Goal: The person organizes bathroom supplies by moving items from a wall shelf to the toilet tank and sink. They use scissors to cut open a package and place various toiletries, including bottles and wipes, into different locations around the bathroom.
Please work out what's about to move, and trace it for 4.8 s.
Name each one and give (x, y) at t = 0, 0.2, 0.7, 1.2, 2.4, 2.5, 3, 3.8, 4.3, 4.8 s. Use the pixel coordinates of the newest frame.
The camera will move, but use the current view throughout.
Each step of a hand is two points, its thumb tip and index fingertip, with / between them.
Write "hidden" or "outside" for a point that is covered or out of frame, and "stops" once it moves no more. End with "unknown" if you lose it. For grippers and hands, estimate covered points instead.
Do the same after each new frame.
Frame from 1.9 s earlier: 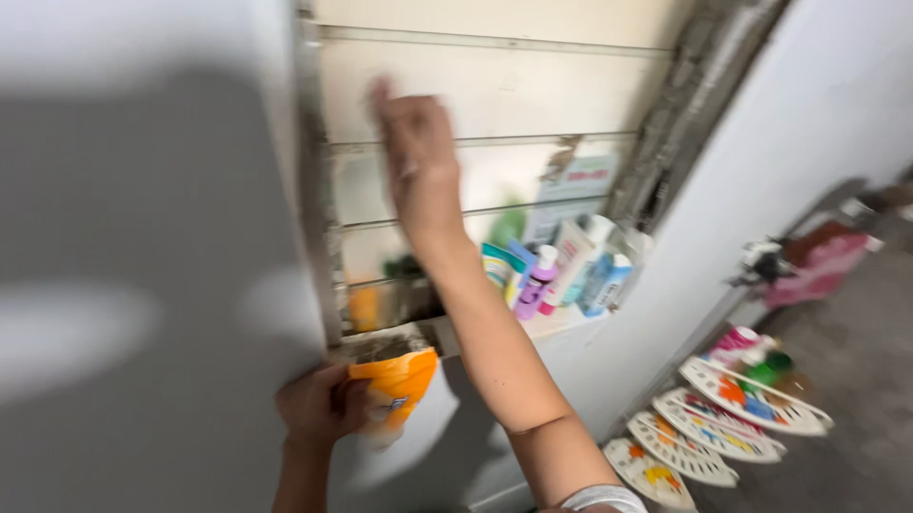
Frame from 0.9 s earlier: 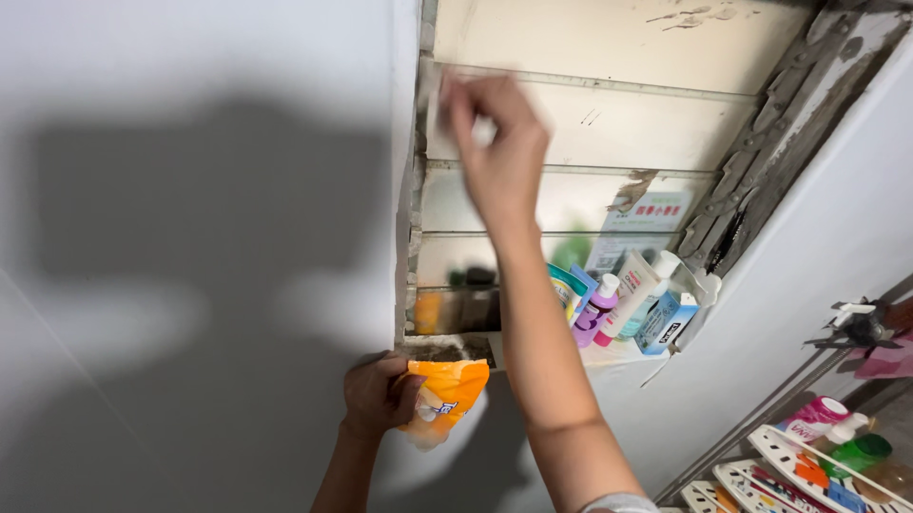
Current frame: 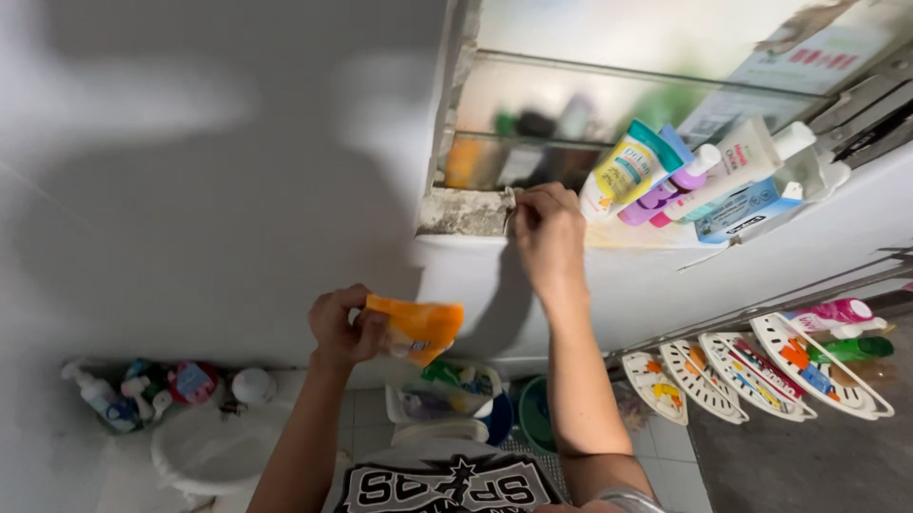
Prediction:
orange wipes pack: (417, 329) (437, 328) (427, 338) (437, 342) (492, 356) (496, 363) (492, 361) (506, 361) (514, 362) (448, 389)
crumpled white wipe: (512, 204) (450, 202) (450, 200) (444, 219) (568, 220) (611, 222) (657, 229) (684, 266) (603, 270) (537, 360)
left hand: (385, 306)/(374, 300) (409, 310)/(395, 307) (402, 317)/(392, 311) (413, 323)/(401, 312) (470, 339)/(461, 330) (473, 342)/(465, 333) (473, 345)/(466, 334) (488, 348)/(474, 346) (497, 352)/(485, 349) (436, 392)/(421, 392)
right hand: (515, 206)/(511, 195) (474, 212)/(467, 201) (471, 214)/(460, 204) (478, 247)/(458, 215) (580, 255)/(578, 227) (605, 250)/(605, 226) (631, 254)/(637, 241) (661, 269)/(666, 269) (603, 274)/(607, 273) (542, 348)/(537, 346)

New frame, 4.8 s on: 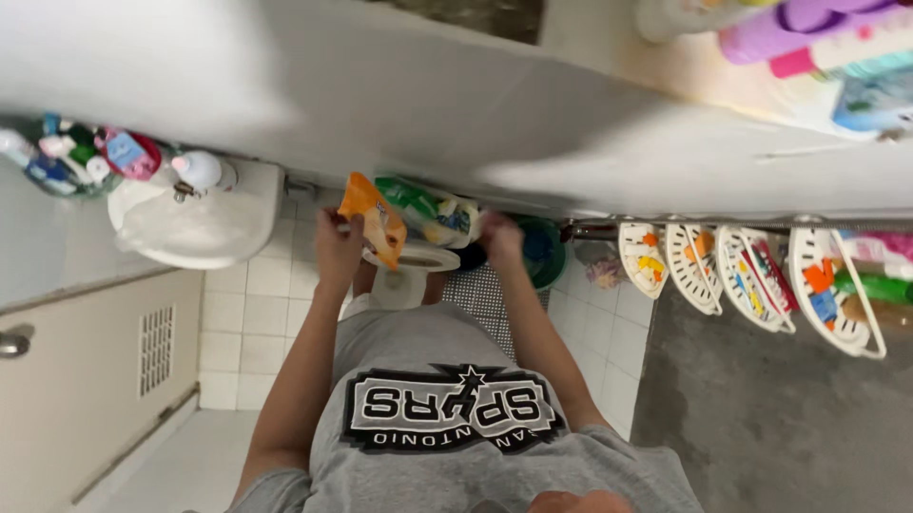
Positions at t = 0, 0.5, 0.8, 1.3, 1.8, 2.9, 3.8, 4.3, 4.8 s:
orange wipes pack: (374, 219) (314, 262) (263, 279) (209, 251) (138, 195) (112, 164) (159, 210) (161, 218) (146, 204)
crumpled white wipe: (482, 221) (389, 233) (321, 259) (196, 199) hidden hidden hidden hidden hidden
green shampoo bottle: hidden hidden (102, 111) (102, 111) (102, 111) (56, 86) (209, 232) (216, 244) (204, 257)
pink and blue wipes pack: (130, 152) (130, 152) (130, 152) (130, 152) hidden hidden (107, 115) (128, 112) (177, 233)
left hand: (358, 218)/(343, 212) (307, 274)/(280, 252) (264, 290)/(245, 282) (226, 256)/(212, 253) (165, 203)/(152, 203) (142, 163)/(121, 163) (173, 221)/(182, 215) (186, 231)/(184, 225) (171, 247)/(184, 233)
right hand: (492, 212)/(489, 207) (381, 231)/(378, 227) (308, 257)/(310, 243) (186, 206)/(192, 204) (99, 103)/(81, 78) (70, 93)/(54, 72) (140, 153)/(138, 119) (141, 136)/(156, 114) (186, 248)/(196, 225)

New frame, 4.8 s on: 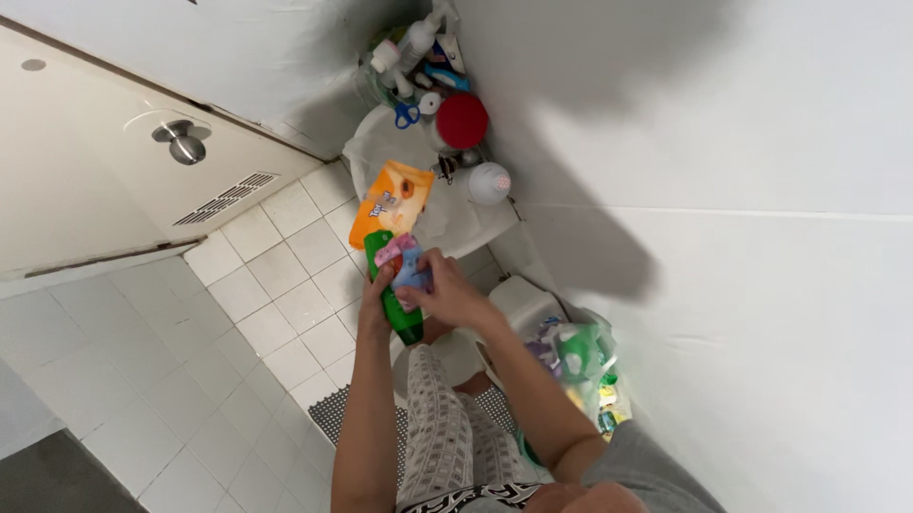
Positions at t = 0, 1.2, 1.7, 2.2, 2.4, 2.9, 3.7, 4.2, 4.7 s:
orange wipes pack: (392, 202) (453, 246) (636, 299) (726, 454) (651, 486) outside outside outside outside
green shampoo bottle: (394, 289) (448, 330) (528, 356) (638, 363) (812, 402) outside outside outside outside
pink and blue wipes pack: (407, 268) (473, 320) (544, 386) (651, 382) (803, 434) outside outside outside outside
blue-handled scissors: (405, 111) (593, 320) (750, 461) outside outside outside outside outside outside
left hand: (384, 268)/(391, 246) (462, 309)/(456, 280) (528, 375)/(548, 317) (666, 382)/(687, 306) (826, 442)/(851, 373) outside outside outside outside
right hand: (403, 290)/(422, 266) (591, 280)/(573, 285) (690, 337)/(665, 334) (769, 482)/(778, 459) (687, 499)/(690, 494) outside outside outside outside

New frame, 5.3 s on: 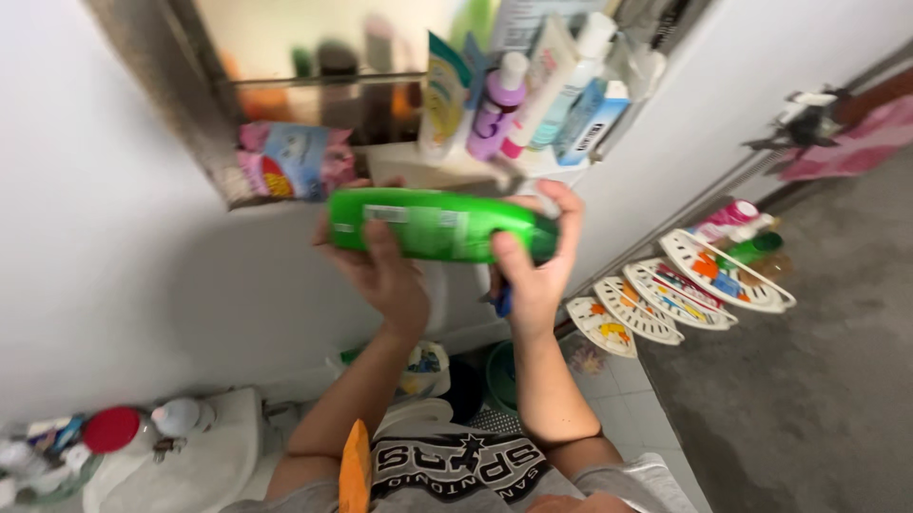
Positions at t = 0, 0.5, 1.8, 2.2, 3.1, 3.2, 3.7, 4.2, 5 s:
orange wipes pack: (355, 467) (369, 460) (359, 473) (369, 473) (341, 505) (348, 500) (387, 486) (455, 350) (458, 356)
green shampoo bottle: (442, 228) (639, 186) (435, 162) (446, 115) (445, 105) (445, 105) (445, 105) (445, 105) hidden
pink and blue wipes pack: (297, 161) (297, 161) (297, 161) (297, 161) (297, 161) (297, 161) (331, 167) (339, 225) (390, 363)
blue-handled scissors: (504, 298) (635, 263) (522, 228) (475, 212) (388, 381) (374, 409) hidden hidden hidden
left hand: (382, 228)/(345, 205) (523, 205)/(432, 156) (424, 218)/(415, 158) (448, 186)/(406, 115) (344, 217)/(328, 175) (310, 214)/(303, 177) (345, 215)/(323, 119) (354, 249)/(329, 211) (406, 368)/(396, 363)
right hand: (501, 239)/(536, 191) (650, 173)/(709, 156) (432, 170)/(449, 59) (433, 114)/(495, 46) (435, 298)/(425, 288) (379, 434)/(333, 422) (371, 441)/(355, 440) (468, 326)/(458, 319) (461, 336)/(459, 331)

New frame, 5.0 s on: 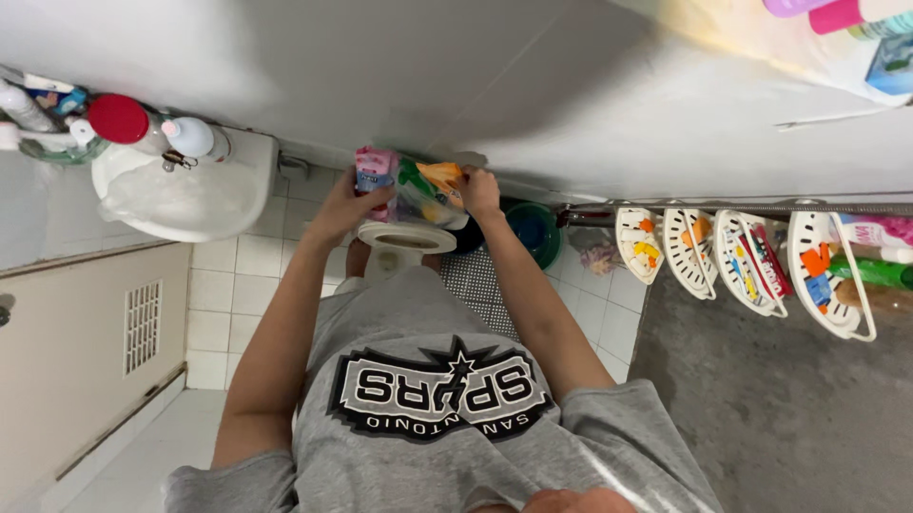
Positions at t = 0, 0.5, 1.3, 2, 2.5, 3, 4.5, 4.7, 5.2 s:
orange wipes pack: (442, 180) (445, 170) (445, 170) (445, 170) (452, 151) (447, 180) (297, 144) (323, 143) (346, 129)
pink and blue wipes pack: (375, 180) (382, 183) (373, 178) (388, 114) (397, 135) (371, 144) (244, 141) (263, 157) (332, 164)
blue-handled scissors: hidden (468, 219) (411, 158) (362, 106) hidden hidden (187, 145) (206, 161) (284, 161)
plastic bag of empty packaging: (424, 194) (424, 194) (424, 194) (434, 151) (438, 156) (430, 150) (269, 106) (297, 108) (331, 103)
left hand: (389, 190)/(380, 172) (377, 179)/(390, 178) (372, 175)/(372, 175) (403, 125)/(389, 127) (400, 130)/(397, 134) (373, 143)/(379, 145) (254, 150)/(256, 147) (274, 161)/(279, 163) (341, 172)/(336, 168)
right hand: (460, 176)/(461, 168) (472, 161)/(460, 175) (405, 191)/(394, 190) (486, 133)/(466, 134) (480, 138)/(475, 131) (473, 145)/(472, 156) (410, 159)/(432, 119) (431, 139)/(443, 123) (461, 148)/(482, 144)

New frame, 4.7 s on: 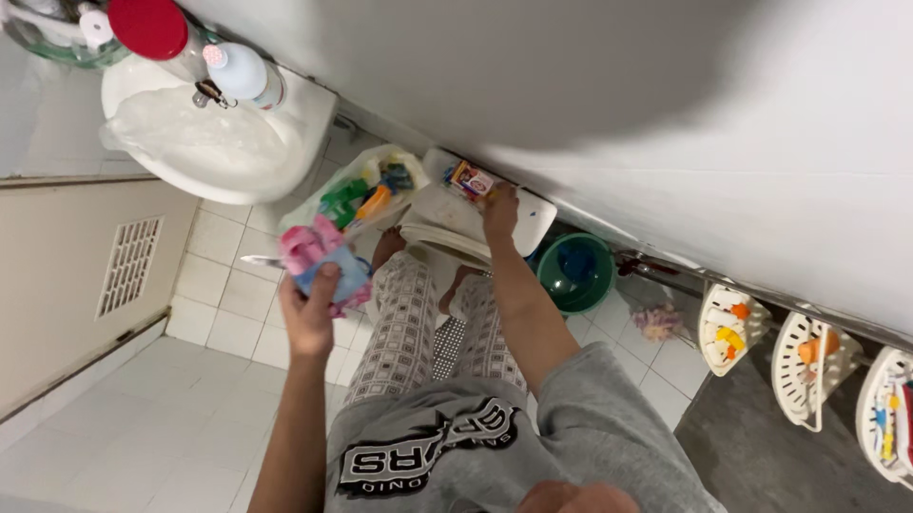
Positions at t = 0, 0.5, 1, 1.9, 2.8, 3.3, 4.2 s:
orange wipes pack: (374, 202) (400, 187) (408, 196) (410, 194) (406, 197) (408, 214) hidden
pink and blue wipes pack: (327, 264) (393, 267) (414, 269) (413, 268) (404, 269) (398, 277) (379, 305)
blue-handled scissors: (265, 262) (344, 256) (366, 257) (364, 255) (359, 257) (353, 268) hidden
plastic bag of empty packaging: (359, 192) (396, 183) (409, 184) (406, 184) (404, 187) (399, 212) (366, 260)
small orange and red box: (472, 181) (472, 181) (472, 186) (521, 196) (525, 211) hidden hidden
white and blue toiletry packaging: hidden hidden hidden (478, 193) (465, 186) (487, 225) (468, 260)
left hand: (336, 262)/(339, 256) (402, 270)/(395, 258) (423, 274)/(415, 260) (421, 272)/(413, 259) (411, 270)/(407, 263) (401, 275)/(403, 267) (374, 302)/(383, 287)
right hand: (482, 195)/(497, 180) (513, 206)/(535, 204) (469, 201)/(485, 169) (505, 210)/(537, 183) (458, 204)/(474, 169) (514, 215)/(497, 203) (487, 263)/(480, 242)

